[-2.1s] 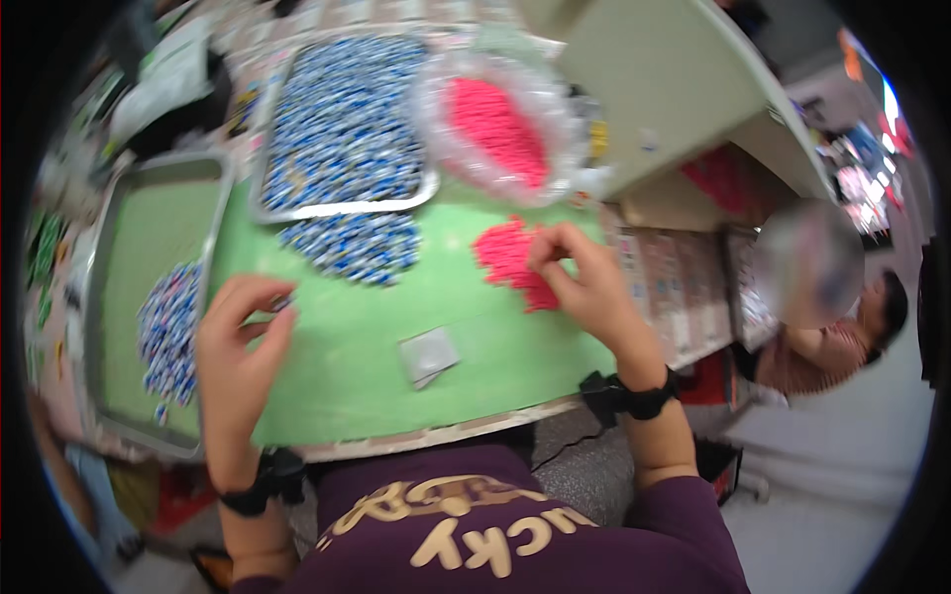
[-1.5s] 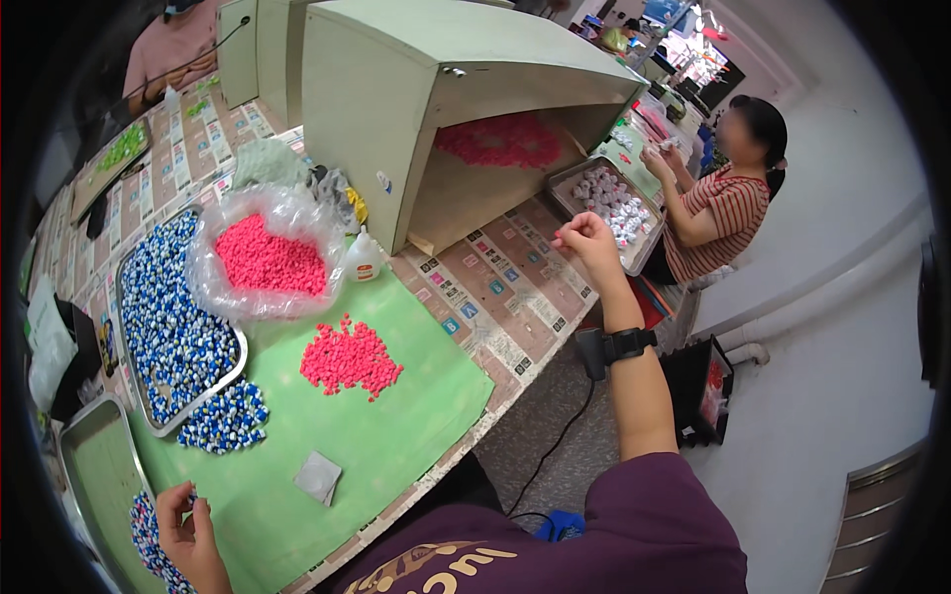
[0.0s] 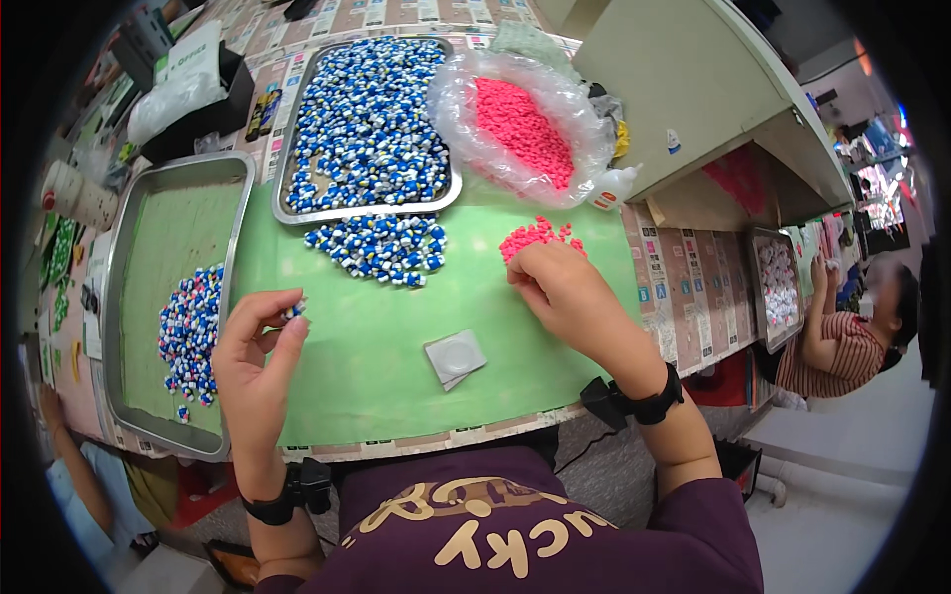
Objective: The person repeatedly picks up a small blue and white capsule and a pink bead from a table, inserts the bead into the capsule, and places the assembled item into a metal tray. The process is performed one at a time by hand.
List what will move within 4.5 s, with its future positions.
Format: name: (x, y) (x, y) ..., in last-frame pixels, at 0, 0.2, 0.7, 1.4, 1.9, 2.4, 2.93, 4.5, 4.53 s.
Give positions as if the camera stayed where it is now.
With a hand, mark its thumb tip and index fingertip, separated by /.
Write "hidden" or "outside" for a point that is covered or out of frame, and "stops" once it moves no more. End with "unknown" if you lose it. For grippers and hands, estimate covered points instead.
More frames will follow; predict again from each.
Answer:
blue and white capsule: (294, 310) hidden hidden hidden (363, 318) (359, 310) (417, 306) hidden hidden
pink bead: hidden hidden hidden (450, 363) (446, 348) (442, 332) (437, 312) hidden hidden
small grey square pad: (455, 358) (455, 358) (455, 358) (455, 358) (455, 358) (455, 358) (455, 358) (432, 337) (431, 339)
left hand: (297, 323)/(296, 294) (325, 324)/(329, 299) (433, 360)/(444, 355) (437, 359)/(448, 357) (364, 332)/(370, 297) (353, 329)/(355, 289) (412, 332)/(403, 291) (369, 285)/(367, 273) (381, 283)/(380, 271)
right hand: (525, 281)/(525, 278) (523, 279)/(522, 275) (472, 389)/(469, 377) (467, 370)/(474, 369) (506, 359)/(503, 365) (495, 362)/(500, 367) (447, 316)/(500, 314) (459, 345)/(452, 297) (468, 331)/(466, 282)

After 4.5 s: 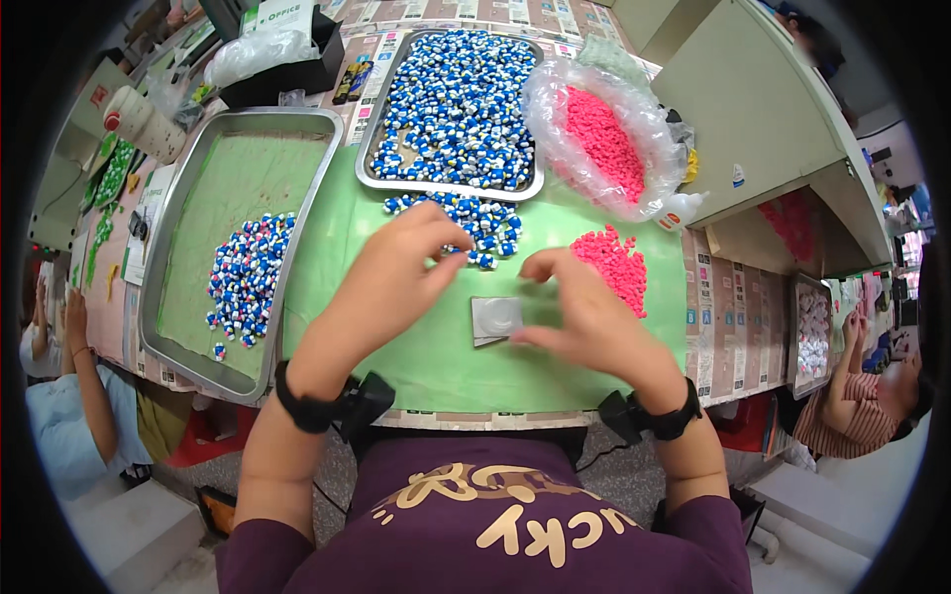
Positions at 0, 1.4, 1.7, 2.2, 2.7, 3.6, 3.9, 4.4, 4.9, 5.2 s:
blue and white capsule: hidden (447, 263) (435, 274) (441, 279) (495, 282) (267, 276) hidden hidden hidden hidden
pink bead: hidden hidden hidden hidden hidden hidden hidden hidden (545, 294) (517, 324)
left hand: (459, 258)/(460, 246) (438, 281)/(444, 247) (432, 291)/(433, 255) (439, 297)/(440, 260) (490, 306)/(482, 271) (281, 275)/(262, 269) (217, 267)/(212, 267) (462, 265)/(462, 250) (469, 260)/(465, 247) (443, 247)/(449, 229)
right hand: (530, 320)/(539, 273) (580, 293)/(586, 284) (543, 330)/(544, 325) (533, 333)/(540, 329) (514, 294)/(574, 293) (601, 238)/(622, 237) (584, 251)/(586, 246) (571, 272)/(572, 265) (565, 296)/(562, 285) (542, 325)/(537, 323)

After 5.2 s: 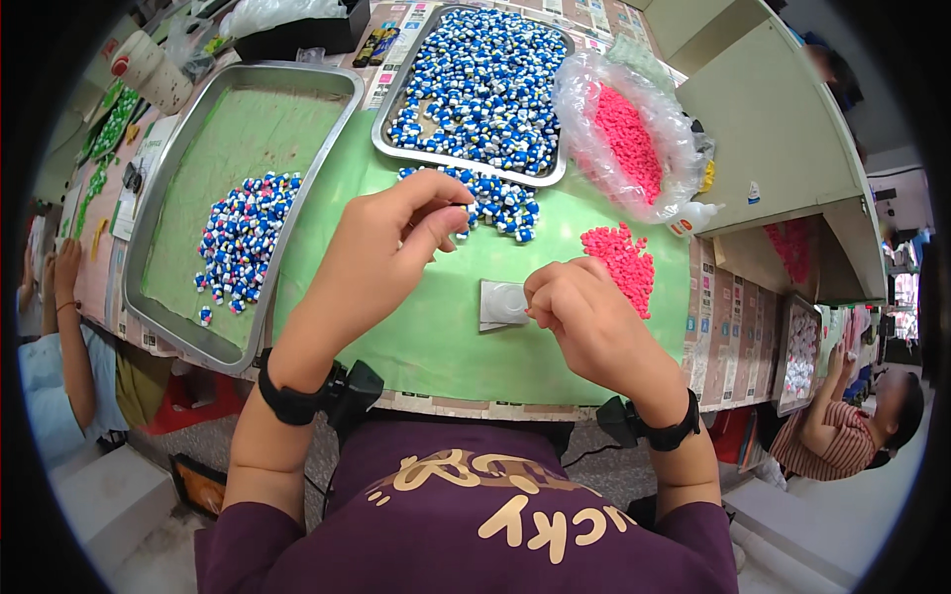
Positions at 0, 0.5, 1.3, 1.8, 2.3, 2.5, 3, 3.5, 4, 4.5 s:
blue and white capsule: hidden (433, 230) (532, 266) (352, 223) hidden hidden hidden hidden hidden hidden
pink bead: (526, 312) (524, 310) (538, 278) hidden hidden hidden hidden hidden hidden hidden
left hand: (458, 224)/(466, 206) (439, 240)/(447, 210) (523, 295)/(516, 264) (356, 238)/(342, 224) (271, 199)/(258, 186) (431, 230)/(431, 211) (455, 249)/(461, 232) (406, 258)/(405, 237) (504, 304)/(514, 304) (520, 322)/(526, 318)
right hand: (551, 315)/(547, 313) (550, 314)/(551, 314) (541, 283)/(598, 292) (614, 231)/(647, 230) (593, 235)/(598, 231) (590, 240)/(592, 237) (596, 242)/(599, 242) (578, 261)/(582, 257) (549, 312)/(567, 308) (544, 323)/(587, 309)

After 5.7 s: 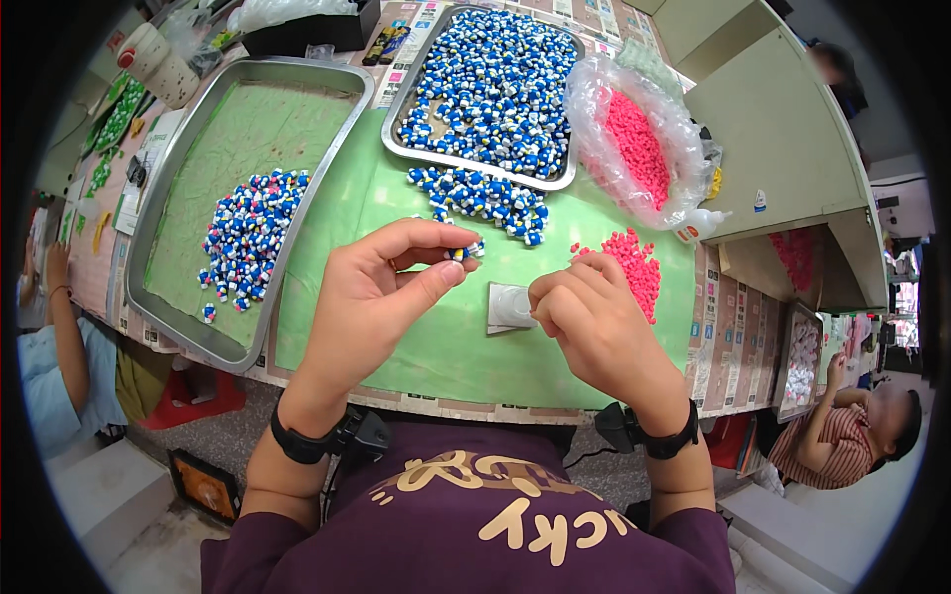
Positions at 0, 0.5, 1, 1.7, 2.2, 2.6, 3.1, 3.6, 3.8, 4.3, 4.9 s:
blue and white capsule: (459, 254) (524, 261) (542, 270) (262, 215) hidden hidden hidden hidden hidden hidden hidden
blue and white capsule: (420, 225) (420, 225) (420, 225) (420, 225) (420, 225) (424, 236) (527, 296) (491, 269) (478, 260) (448, 239) (514, 255)
pink bead: (532, 315) (555, 294) (550, 280) hidden hidden hidden hidden hidden hidden hidden hidden
left hand: (458, 268)/(466, 232) (511, 283)/(513, 246) (528, 300)/(528, 264) (269, 215)/(257, 207) (401, 219)/(393, 197) (435, 245)/(427, 231) (548, 310)/(554, 306) (542, 306)/(551, 292) (539, 311)/(552, 293) (444, 262)/(456, 224) (495, 266)/(505, 237)
right hand: (551, 316)/(554, 317) (562, 297)/(614, 311) (557, 285)/(604, 300) (614, 246)/(628, 245) (578, 244)/(581, 243) (576, 254)/(581, 251) (567, 313)/(606, 309) (570, 310)/(616, 303) (567, 310)/(609, 310) (553, 318)/(556, 320) (565, 296)/(608, 306)

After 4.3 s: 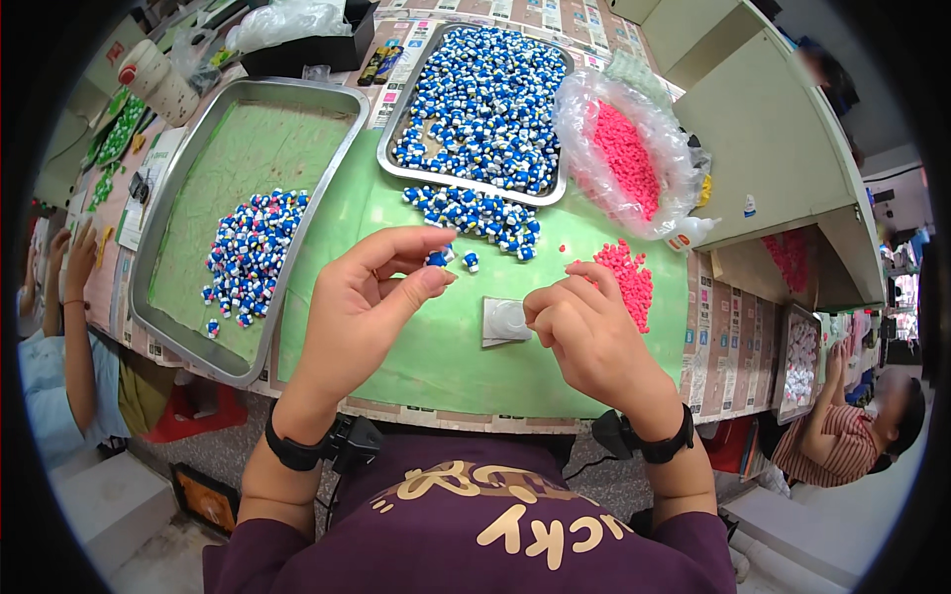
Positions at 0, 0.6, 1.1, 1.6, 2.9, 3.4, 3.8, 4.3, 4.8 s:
blue and white capsule: (440, 257) (501, 271) (535, 271) (461, 284) hidden hidden hidden hidden hidden
pink bead: (546, 311) (546, 307) (539, 280) hidden hidden hidden hidden hidden hidden
left hand: (438, 279)/(448, 242) (486, 282)/(495, 254) (521, 297)/(516, 257) (450, 295)/(441, 272) (435, 247)/(432, 227) (500, 294)/(518, 285) (540, 338)/(551, 334) (534, 336)/(543, 325) (521, 331)/(529, 321)
right hand: (546, 329)/(548, 331) (555, 308)/(595, 316) (545, 288)/(601, 294) (576, 275)/(620, 261) (566, 251)/(573, 244) (562, 319)/(600, 302) (554, 340)/(588, 336) (556, 332)/(591, 334) (548, 324)/(571, 330)

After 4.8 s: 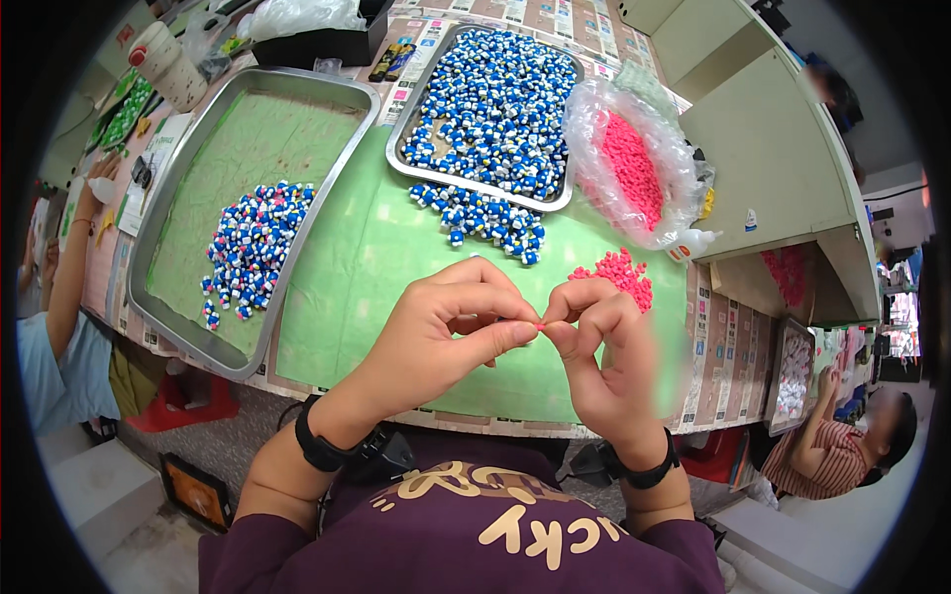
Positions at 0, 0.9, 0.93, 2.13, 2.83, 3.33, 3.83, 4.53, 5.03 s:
blue and white capsule: hidden (470, 276) (475, 278) (321, 228) hidden hidden hidden hidden hidden
blue and white capsule: (478, 263) (478, 263) (478, 263) (478, 263) hidden hidden hidden (450, 269) (461, 272)
left hand: (525, 335)/(534, 325) (461, 291)/(470, 255) (465, 292)/(473, 256) (328, 238)/(318, 227) (469, 275)/(477, 260) (525, 294)/(533, 290) (533, 314)/(541, 319) (448, 273)/(474, 243) (459, 290)/(472, 247)
right hand: (551, 329)/(575, 335) (547, 337)/(556, 335) (550, 333)/(562, 333) (602, 264)/(615, 263) (575, 277)/(571, 276) (556, 322)/(578, 321) (547, 342)/(564, 342) (552, 337)/(560, 334) (543, 332)/(549, 329)

